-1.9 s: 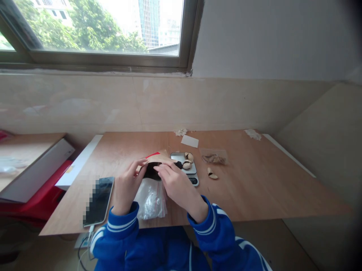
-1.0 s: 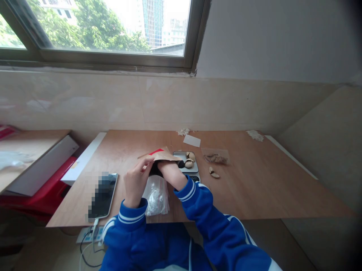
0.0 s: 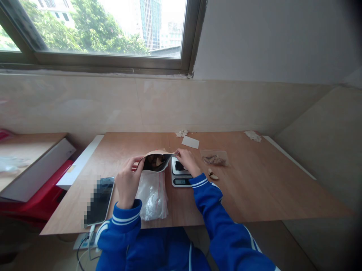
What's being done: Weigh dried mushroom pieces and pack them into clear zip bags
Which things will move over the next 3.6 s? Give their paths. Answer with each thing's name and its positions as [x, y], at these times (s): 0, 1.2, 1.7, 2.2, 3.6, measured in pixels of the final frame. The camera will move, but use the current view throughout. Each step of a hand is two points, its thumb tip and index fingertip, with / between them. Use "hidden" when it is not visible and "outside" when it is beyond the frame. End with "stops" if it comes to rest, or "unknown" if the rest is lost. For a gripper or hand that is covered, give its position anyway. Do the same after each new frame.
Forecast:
brown paper pouch: [157, 160] [150, 146] stops
dark mushroom piece: [179, 166] [179, 166] [177, 166] [175, 171] [221, 176]
left hand: [144, 160]/[143, 160] [148, 172]/[148, 171] [165, 192]/[159, 195] [165, 190]/[160, 195] [150, 164]/[151, 162]
right hand: [176, 155]/[175, 155] [205, 180]/[200, 176] [175, 171]/[174, 163] [172, 171]/[169, 169] [207, 175]/[204, 170]

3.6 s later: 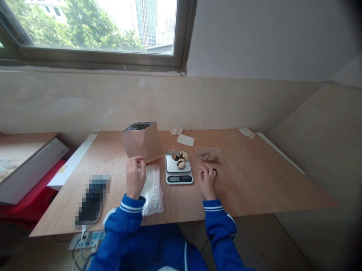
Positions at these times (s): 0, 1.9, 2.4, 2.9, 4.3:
brown paper pouch: [142, 142] [150, 160] [150, 160] [150, 160] [144, 149]
left hand: [143, 162]/[144, 160] [145, 165]/[144, 163] [144, 166]/[144, 165] [144, 166]/[144, 165] [128, 146]/[128, 143]

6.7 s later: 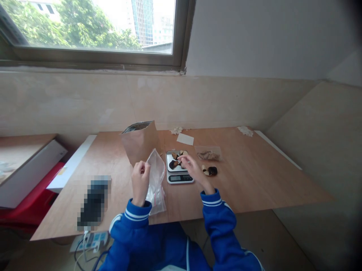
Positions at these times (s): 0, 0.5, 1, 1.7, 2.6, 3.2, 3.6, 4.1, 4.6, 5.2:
clear zip bag: [155, 173] [160, 168] [162, 168] [161, 166] [160, 166] [162, 166] [159, 165] [161, 164] [164, 159] [171, 168]
round pale mushroom piece: hidden [185, 165] [183, 155] [162, 166] hidden hidden hidden hidden hidden hidden
pale mushroom piece with dark edge: [184, 154] [184, 154] [184, 154] [184, 154] hidden hidden [184, 154] [160, 161] [162, 153] hidden
brown and tan mushroom piece: [175, 155] [175, 155] [175, 155] [175, 155] [175, 155] [165, 150] [160, 163] hidden hidden hidden
dark mushroom piece with orange stem: [174, 164] [174, 164] [174, 164] [174, 164] [161, 163] [163, 165] hidden hidden hidden hidden
left hand: [147, 164]/[147, 171] [156, 158]/[157, 164] [159, 159]/[161, 156] [153, 156]/[158, 159] [151, 157]/[157, 158] [152, 157]/[158, 160] [150, 157]/[156, 157] [151, 155]/[157, 153] unknown
right hand: [181, 162]/[177, 162] [184, 168]/[181, 162] [178, 160]/[179, 151] [173, 167]/[169, 164] [173, 155]/[171, 153] [169, 145]/[167, 141] [183, 157]/[178, 153] [168, 150]/[167, 147] [170, 164]/[172, 154] [182, 161]/[173, 156]

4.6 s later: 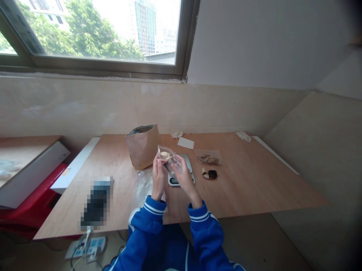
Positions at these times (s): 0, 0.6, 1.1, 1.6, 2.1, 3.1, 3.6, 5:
clear zip bag: [167, 160] [174, 168] [177, 170] [173, 171] [175, 174] [178, 171] stops
right hand: [172, 165]/[174, 156] [184, 162]/[176, 158] [187, 160]/[182, 163] [187, 165]/[182, 165] [196, 162]/[188, 166] [201, 163]/[197, 164] [198, 163]/[196, 163] [190, 164]/[187, 163]

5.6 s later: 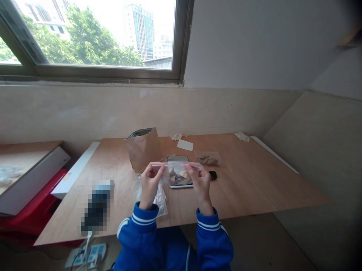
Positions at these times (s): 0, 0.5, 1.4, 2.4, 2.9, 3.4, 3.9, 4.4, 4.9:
clear zip bag: [178, 174] [177, 175] [176, 175] [173, 170] [174, 173] [210, 159] [213, 162] stops
oval pale mushroom piece: hidden hidden hidden [206, 174] [206, 174] [206, 174] [206, 174] [204, 178] [191, 162]
left hand: [164, 167]/[164, 166] [168, 168]/[168, 167] [168, 168]/[168, 167] [164, 166]/[165, 166] [156, 163]/[165, 169] [162, 168]/[169, 173] [160, 168]/[166, 174] [150, 162]/[157, 165] [129, 129]/[131, 123]
right hand: [187, 165]/[185, 165] [183, 167]/[181, 167] [180, 166]/[180, 160] [174, 164]/[171, 167] [187, 163]/[185, 166] [221, 147]/[221, 151] [206, 163]/[207, 158] [200, 179]/[201, 175] [187, 162]/[186, 162]

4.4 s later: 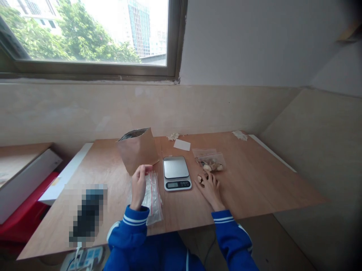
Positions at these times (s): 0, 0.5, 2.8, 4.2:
brown paper pouch: [138, 151] [138, 151] [152, 167] [152, 167]
oval pale mushroom piece: [201, 181] [186, 165] hidden hidden
dark mushroom piece: [207, 178] hidden [177, 163] [177, 163]
left hand: [144, 166]/[151, 167] [120, 131]/[122, 124] [146, 168]/[147, 168] [144, 168]/[145, 168]
right hand: [197, 180]/[198, 176] [184, 163]/[182, 163] [145, 180]/[147, 175] [150, 179]/[142, 179]

